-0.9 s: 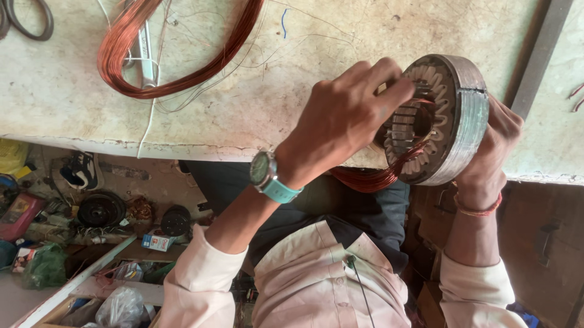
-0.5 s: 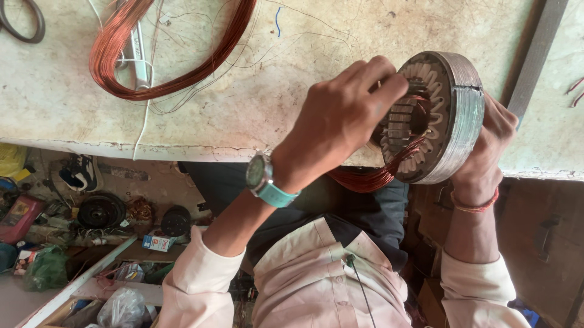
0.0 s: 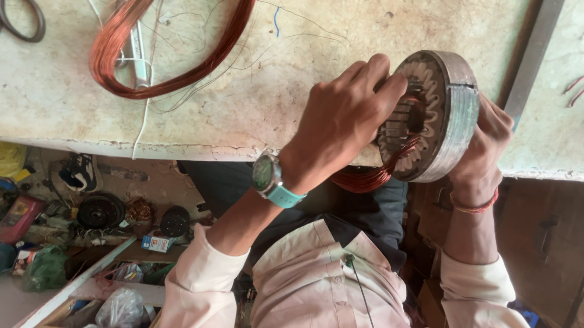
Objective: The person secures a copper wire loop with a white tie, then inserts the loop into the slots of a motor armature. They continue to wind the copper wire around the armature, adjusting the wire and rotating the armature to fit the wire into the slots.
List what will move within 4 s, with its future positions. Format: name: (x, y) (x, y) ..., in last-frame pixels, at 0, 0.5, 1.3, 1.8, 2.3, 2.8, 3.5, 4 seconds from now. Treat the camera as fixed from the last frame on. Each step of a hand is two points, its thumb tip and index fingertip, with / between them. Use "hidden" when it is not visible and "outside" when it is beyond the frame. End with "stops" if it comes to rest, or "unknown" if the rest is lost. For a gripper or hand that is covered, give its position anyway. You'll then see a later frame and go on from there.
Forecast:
slotted metal motor armature ring: (428, 117) (427, 116) (431, 112) (437, 111) (441, 113) (445, 112) (450, 113) (450, 110)
copper wire coil: (374, 178) (374, 177) (379, 172) (384, 170) (387, 170) (394, 167) (402, 165) (405, 158)
left hand: (374, 90)/(391, 81) (372, 92)/(389, 83) (376, 94)/(384, 85) (381, 95)/(382, 90) (382, 89)/(389, 80) (380, 100)/(385, 87) (381, 97)/(390, 88) (403, 121)/(401, 89)
right hand: (431, 108)/(443, 107) (427, 107)/(436, 102) (428, 105)/(441, 94) (431, 106)/(445, 97) (434, 113)/(448, 100) (432, 126)/(479, 99) (444, 123)/(482, 107) (440, 139)/(456, 112)

